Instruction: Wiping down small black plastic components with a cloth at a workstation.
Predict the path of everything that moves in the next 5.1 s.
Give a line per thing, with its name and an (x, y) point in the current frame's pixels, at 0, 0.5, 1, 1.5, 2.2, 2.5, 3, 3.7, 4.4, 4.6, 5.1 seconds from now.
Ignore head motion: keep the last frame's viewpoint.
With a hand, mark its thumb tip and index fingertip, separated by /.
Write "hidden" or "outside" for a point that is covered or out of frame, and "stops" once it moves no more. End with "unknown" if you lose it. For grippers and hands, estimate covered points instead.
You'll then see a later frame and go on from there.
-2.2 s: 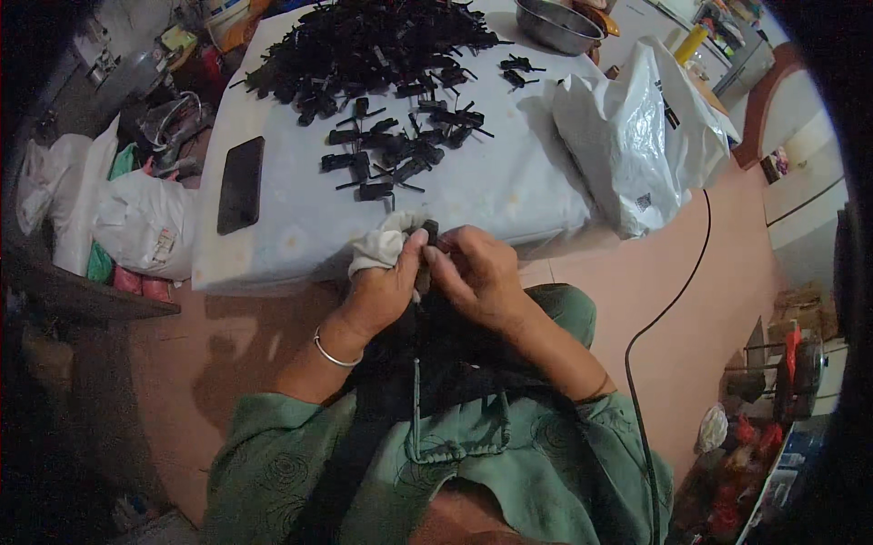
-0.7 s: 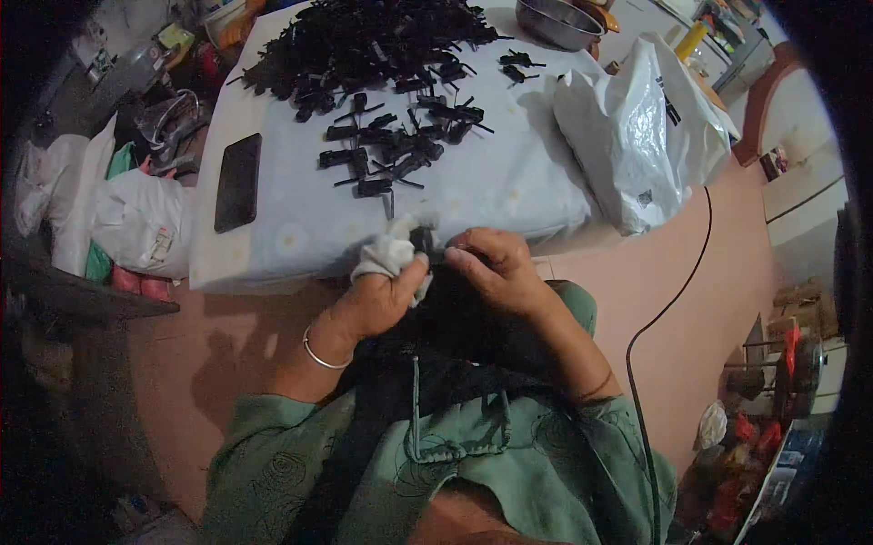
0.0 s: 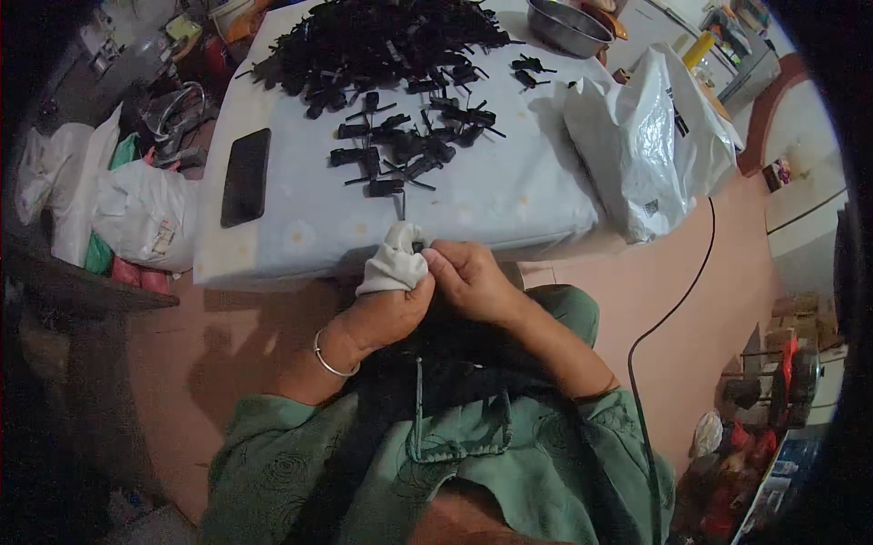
white cloth: (393, 264) (346, 264) (360, 246) (377, 252) (368, 244) (375, 252) (388, 262) (399, 266) (384, 237) (385, 249) (391, 246)
black plastic component: (386, 187) (394, 190) (402, 229) (422, 238) (400, 227) (403, 233) (413, 245) hidden hidden hidden hidden
black plastic component: (419, 168) (419, 168) (419, 168) (419, 168) (419, 168) (419, 168) (419, 168) (419, 168) (431, 239) (439, 252) (438, 244)
left hand: (426, 268)/(427, 249) (391, 258)/(385, 242) (401, 240)/(398, 220) (421, 258)/(420, 230) (410, 241)/(407, 218) (409, 247)/(413, 222) (419, 261)/(423, 239) (437, 270)/(440, 247) (412, 235)/(420, 229) (421, 262)/(427, 253) (430, 260)/(433, 239)
right hand: (425, 256)/(436, 272) (408, 204)/(430, 206) (402, 278)/(418, 273) (432, 241)/(446, 255) (426, 247)/(428, 255) (433, 263)/(436, 256) (423, 255)/(436, 269) (433, 192)/(444, 189) (438, 278)/(442, 268) (439, 298)/(444, 287) (431, 271)/(444, 269)

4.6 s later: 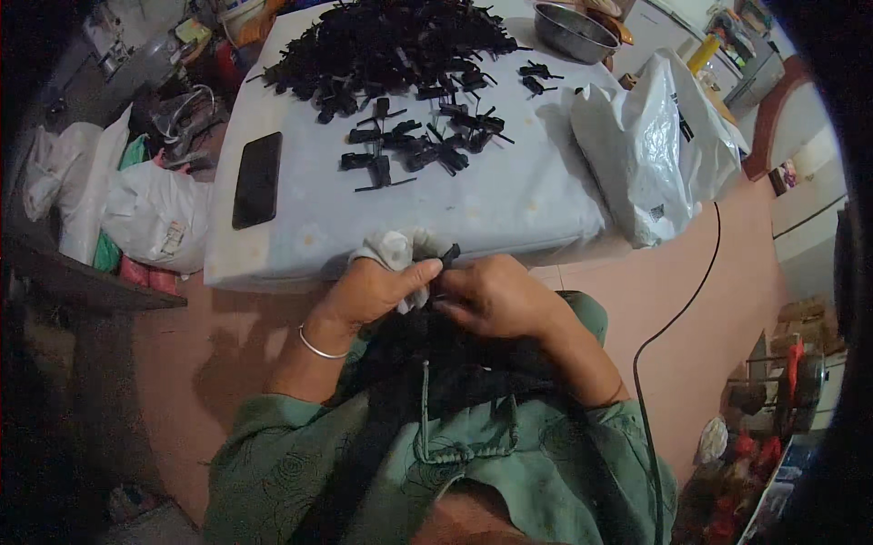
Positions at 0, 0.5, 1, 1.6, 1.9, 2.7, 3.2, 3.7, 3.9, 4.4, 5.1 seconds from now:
white cloth: (394, 252) (400, 249) (405, 266) (388, 246) (404, 261) (407, 258) (416, 259) (393, 223) (405, 228) (409, 250) (408, 246)
black plastic component: (449, 256) (448, 248) (446, 249) (417, 233) (439, 252) (434, 244) hidden hidden hidden hidden hidden
black plastic component: hidden hidden hidden hidden hidden hidden hidden (438, 211) (456, 223) (448, 233) (438, 236)
left hand: (430, 266)/(436, 257) (440, 263)/(443, 243) (444, 264)/(443, 236) (422, 245)/(425, 214) (435, 264)/(443, 240) (437, 267)/(437, 245) (460, 270)/(459, 250) (437, 223)/(436, 203) (443, 243)/(444, 220) (444, 246)/(444, 229) (439, 248)/(449, 222)
right hand: (448, 301)/(452, 290) (440, 275)/(453, 273) (447, 254)/(452, 276) (462, 261)/(462, 253) (454, 267)/(454, 263) (442, 256)/(450, 272) (470, 169)/(484, 175) (463, 255)/(459, 242) (459, 232)/(469, 227) (447, 236)/(452, 252) (455, 248)/(458, 248)

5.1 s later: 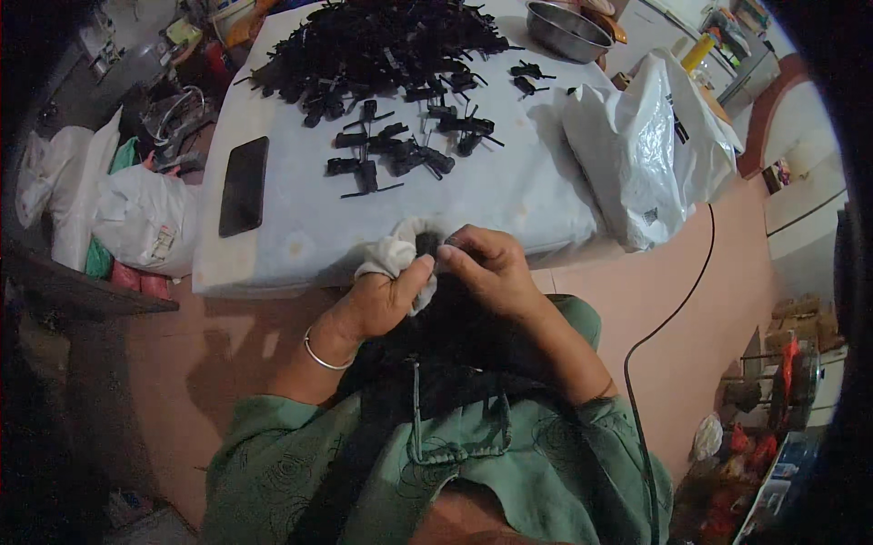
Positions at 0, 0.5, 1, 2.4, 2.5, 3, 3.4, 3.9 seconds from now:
white cloth: (394, 255) (392, 257) (394, 263) (370, 258) (365, 259) (371, 258) (377, 257) (392, 266)
black plastic component: (367, 176) (367, 176) (367, 176) (416, 236) (407, 242) (408, 240) (410, 244) (417, 248)
left hand: (426, 257)/(436, 230) (424, 258)/(435, 232) (424, 266)/(427, 238) (414, 259)/(412, 237) (409, 260)/(411, 235) (416, 252)/(411, 228) (412, 257)/(421, 238) (425, 266)/(428, 241)
right hand: (443, 256)/(446, 256) (438, 269)/(442, 268) (429, 256)/(442, 267) (415, 240)/(429, 245) (421, 242)/(434, 251) (423, 251)/(429, 268) (431, 261)/(432, 259) (422, 253)/(436, 272)

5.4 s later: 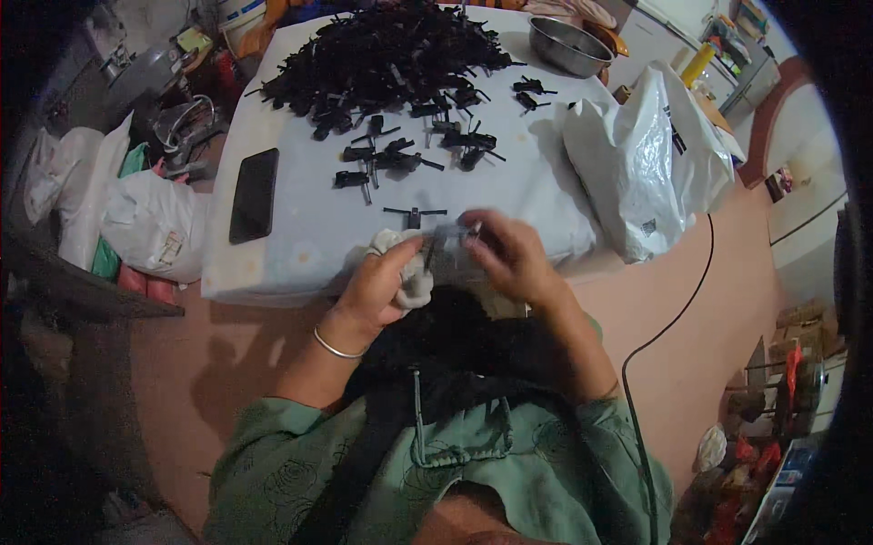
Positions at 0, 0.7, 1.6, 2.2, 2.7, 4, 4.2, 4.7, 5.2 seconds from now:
white cloth: (406, 270) (383, 261) (388, 280) (404, 283) (400, 281) (380, 273) (383, 266) (389, 275) (387, 267)
black plastic component: (452, 237) (428, 252) (428, 261) (435, 275) (426, 268) hidden hidden hidden hidden
black plastic component: (415, 219) (415, 219) (415, 219) (415, 219) (415, 219) (422, 242) (425, 250) (431, 259) (420, 251)
left hand: (415, 238)/(431, 238) (421, 260)/(427, 242) (428, 271)/(424, 245) (426, 286)/(443, 279) (430, 285)/(432, 273) (428, 263)/(411, 238) (426, 263)/(423, 239) (431, 271)/(431, 254) (428, 266)/(426, 246)
right hand: (476, 237)/(476, 215) (425, 292)/(439, 276) (434, 262)/(442, 283) (442, 273)/(447, 267) (434, 277)/(448, 288) (442, 269)/(451, 278) (435, 285)/(448, 281) (436, 266)/(448, 276) (439, 261)/(439, 270)

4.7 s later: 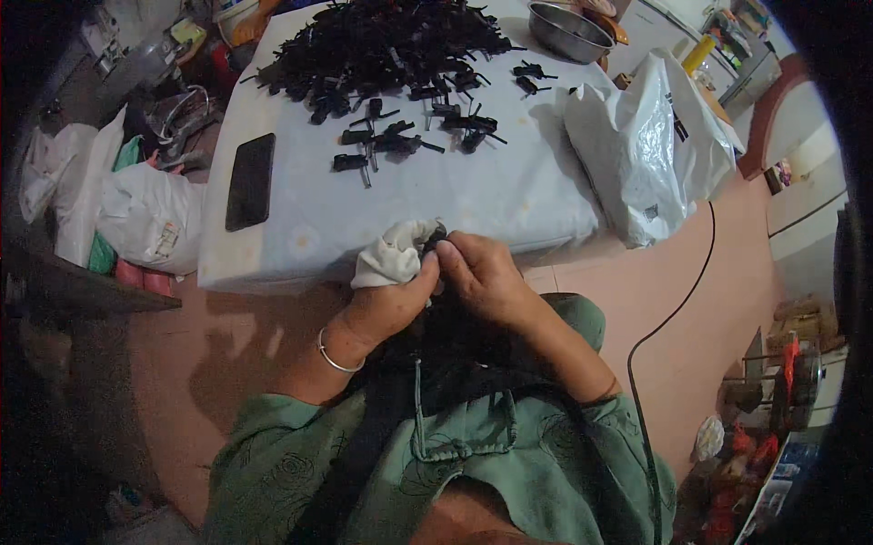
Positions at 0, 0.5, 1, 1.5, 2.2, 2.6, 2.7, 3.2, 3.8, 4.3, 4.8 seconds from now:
white cloth: (390, 258) (388, 249) (396, 254) (406, 263) (374, 153) (404, 187) (389, 184) (361, 197) (398, 241) (400, 260) (398, 270)
black plastic component: hidden hidden hidden hidden hidden (461, 191) (458, 188) (474, 184) (444, 234) (447, 249) (439, 254)
black plastic component: hidden hidden hidden hidden hidden (446, 161) (438, 158) (427, 165) stops
left hand: (433, 253)/(433, 236) (430, 248)/(427, 228) (432, 254)/(436, 227) (440, 265)/(443, 248) (418, 162)/(418, 137) (444, 197)/(455, 173) (427, 192)/(437, 172) (398, 190)/(406, 177) (444, 252)/(448, 221) (442, 263)/(443, 242) (438, 271)/(439, 262)
right hand: (439, 248)/(450, 259) (441, 243)/(440, 253) (440, 259)/(443, 265) (438, 256)/(445, 271) (478, 250)/(493, 261) (494, 200)/(504, 196) (484, 203)/(495, 193) (474, 197)/(490, 185) (445, 278)/(456, 255) (453, 255)/(461, 265) (446, 256)/(442, 275)

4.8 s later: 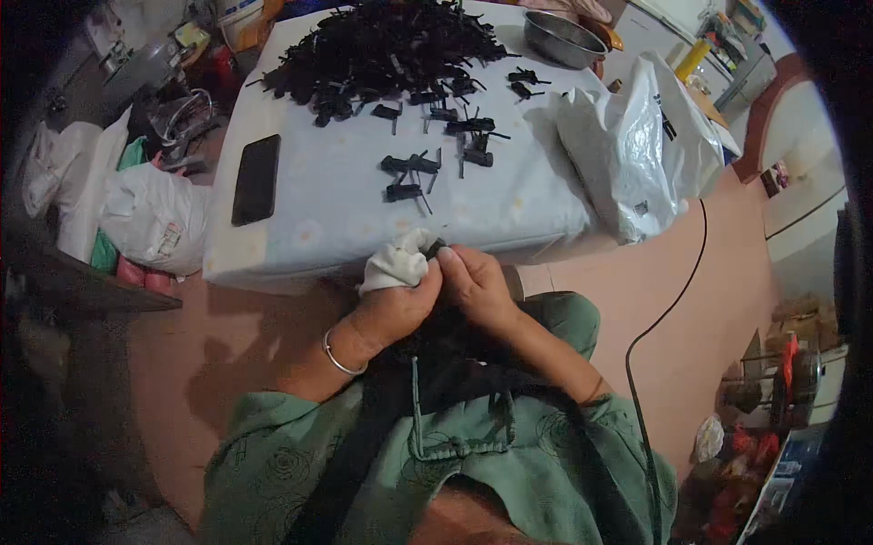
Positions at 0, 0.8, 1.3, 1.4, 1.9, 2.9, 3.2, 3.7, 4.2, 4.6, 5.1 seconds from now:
white cloth: (396, 264) (393, 257) (400, 261) (404, 265) (382, 262) (397, 246) (387, 255) (388, 256) (409, 259) (404, 257) (411, 260)
black plastic component: (402, 192) (402, 192) (402, 192) (402, 192) (408, 196) (446, 233) (432, 240) (425, 241) (439, 252) (432, 245) (436, 244)
left hand: (434, 265)/(434, 256) (423, 254)/(427, 229) (429, 271)/(432, 249) (430, 269)/(432, 248) (418, 261)/(421, 245) (431, 250)/(432, 230) (432, 258)/(435, 236) (430, 251)/(427, 237) (433, 265)/(440, 243) stops
right hand: (441, 251)/(438, 271) (443, 265)/(443, 266) (431, 260)/(442, 270) (430, 259)/(436, 271) (437, 214)/(449, 211) (439, 250)/(456, 248) (443, 246)/(454, 258) (438, 248)/(435, 259) (446, 253)/(451, 248) (439, 255)/(448, 263) (438, 249)/(446, 265)

